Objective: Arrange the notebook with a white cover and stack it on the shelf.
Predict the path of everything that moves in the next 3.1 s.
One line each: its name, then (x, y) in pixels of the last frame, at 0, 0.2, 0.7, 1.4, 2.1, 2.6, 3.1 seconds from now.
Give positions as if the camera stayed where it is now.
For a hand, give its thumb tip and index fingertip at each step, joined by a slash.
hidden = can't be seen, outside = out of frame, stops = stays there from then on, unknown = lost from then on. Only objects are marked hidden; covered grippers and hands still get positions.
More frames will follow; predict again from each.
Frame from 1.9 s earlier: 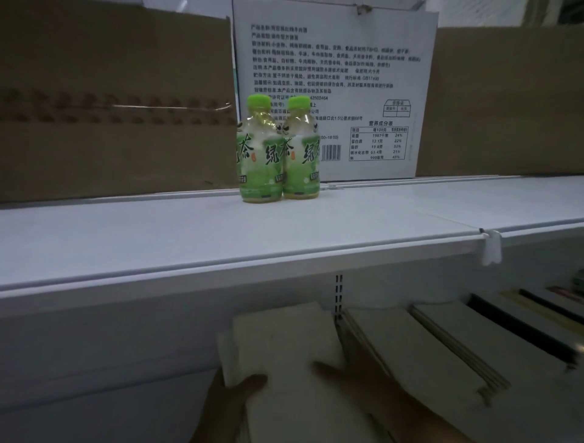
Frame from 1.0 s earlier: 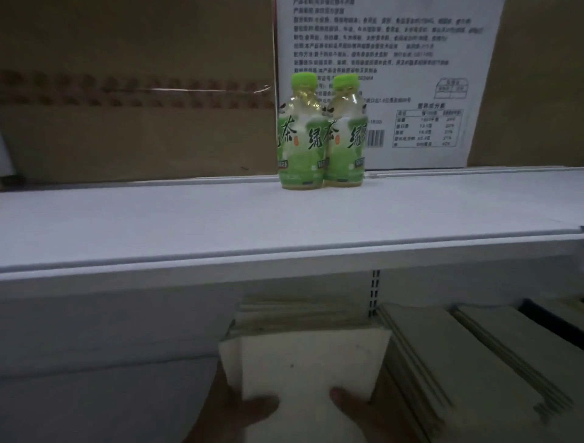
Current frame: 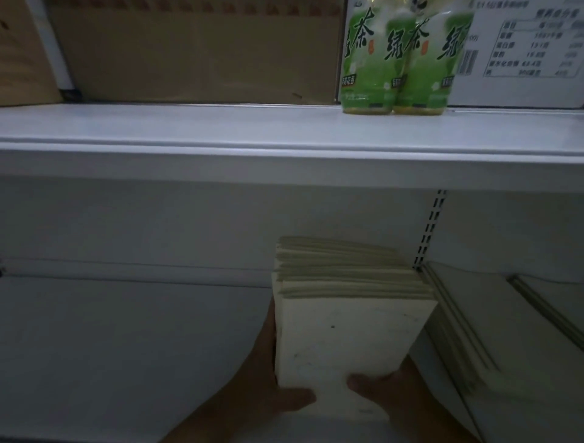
stack of cream-white notebooks: (345, 333) (346, 331) (341, 324) (348, 320) (351, 321) stops
left hand: (314, 389)/(278, 307) (314, 390)/(281, 307) (321, 377)/(304, 314) (329, 321)/(323, 340) (307, 280)/(330, 293) (310, 280)/(330, 291) (323, 354)/(305, 305)
right hand: (340, 411)/(357, 334) (344, 399)/(362, 334) (338, 369)/(355, 328) (382, 322)/(372, 325) (382, 303)/(371, 304) (385, 306)/(371, 300) (397, 341)/(393, 311)

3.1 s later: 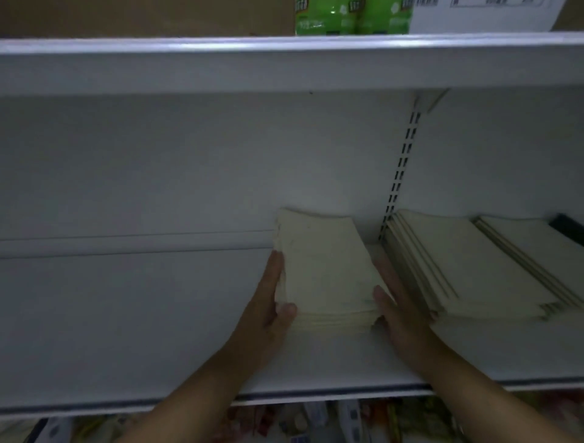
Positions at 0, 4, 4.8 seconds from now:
stack of cream-white notebooks: (465, 265) (479, 265) (500, 272)
left hand: (296, 298)/(279, 257) (434, 262)/(393, 265) unknown
right hand: (366, 280)/(363, 256) (470, 260)/(472, 240) (477, 277)/(487, 248)

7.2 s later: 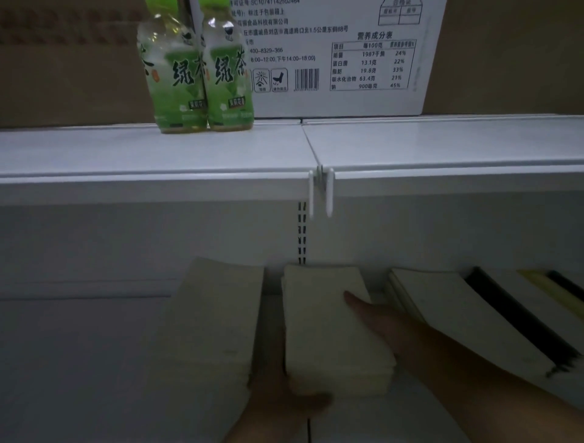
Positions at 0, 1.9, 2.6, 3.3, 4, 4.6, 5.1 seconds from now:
stack of cream-white notebooks: (333, 327) (329, 324) (315, 321) stops
stack of cream-white notebooks: (461, 315) (461, 315) (451, 323) (464, 319) (460, 304) (456, 301) (444, 315)
left hand: (335, 402)/(289, 325) (291, 277)/(283, 292) (440, 320)/(438, 322) (481, 322)/(447, 309) (469, 337)/(409, 288) (442, 340)/(405, 286) (457, 323)/(444, 310)
right hand: (338, 290)/(344, 317) (357, 299)/(349, 300) (461, 310)/(451, 296) (465, 302)/(472, 273) (468, 315)/(477, 287) (490, 311)/(491, 287) (457, 281)/(457, 300)

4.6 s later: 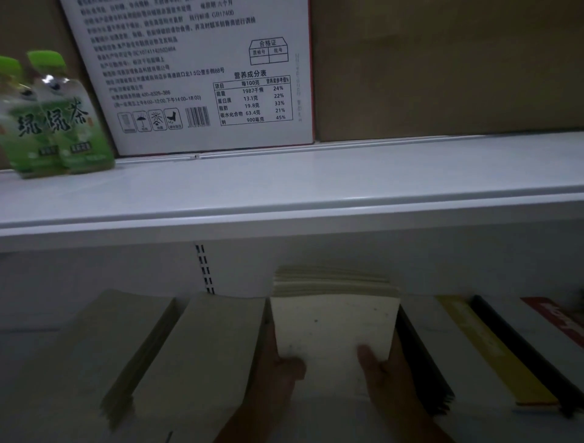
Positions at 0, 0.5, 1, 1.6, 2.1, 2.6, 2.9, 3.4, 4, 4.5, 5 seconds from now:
stack of cream-white notebooks: (334, 333) (331, 348) (326, 357) (325, 354) (326, 356) stops
stack of white notebooks with yellow stripe: (470, 354) (470, 354) (470, 354) (470, 354) (470, 354) (445, 350) (445, 352) (450, 348) (482, 349) (481, 338) (466, 352)
left hand: (305, 378)/(292, 317) (316, 359)/(315, 345) (306, 418)/(287, 345) (313, 415)/(293, 355) (305, 413)/(275, 353) outside/(463, 396) (445, 361)/(443, 366) (466, 348)/(451, 347) (491, 384)/(426, 332) (478, 399)/(441, 346) (484, 413)/(438, 341)
right hand: (354, 345)/(370, 318) (347, 311)/(362, 330) (345, 317)/(356, 334) (367, 350)/(359, 343) (363, 367)/(357, 341) (479, 337)/(465, 318) (480, 347)/(467, 345) (485, 340)/(479, 313) (513, 350)/(521, 326) (501, 332)/(508, 324) (462, 312)/(460, 332)

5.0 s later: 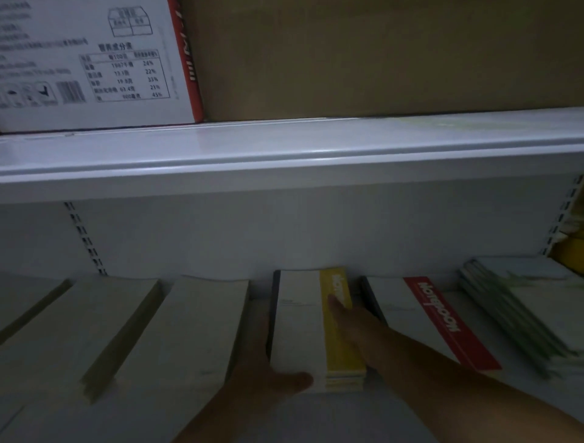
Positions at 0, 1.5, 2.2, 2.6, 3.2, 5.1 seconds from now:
stack of white notebooks with yellow stripe: (316, 327) (328, 327) (328, 327) (328, 327) (328, 331) hidden
stack of white notebooks with red stripe: (424, 322) (430, 322) (458, 318) (458, 317) (409, 326) (394, 324)
left hand: (309, 382)/(283, 317) (433, 297)/(417, 307) (441, 332)/(421, 293) (415, 316)/(388, 262) (285, 323)/(287, 323) unknown
right hand: (327, 291)/(335, 309) (447, 319)/(443, 314) (489, 320)/(480, 304) (499, 297)/(476, 283) (417, 303)/(418, 324) (427, 339)/(421, 310)

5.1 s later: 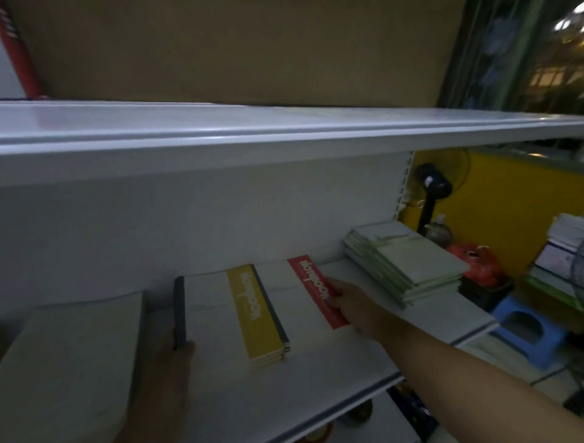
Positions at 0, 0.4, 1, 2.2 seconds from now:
stack of green landscape-cover notebooks: (406, 260) (406, 260) (424, 257) (461, 258)
right hand: (328, 303)/(321, 280) (391, 218)/(384, 209) (409, 244)/(409, 255) (463, 257)/(425, 242)

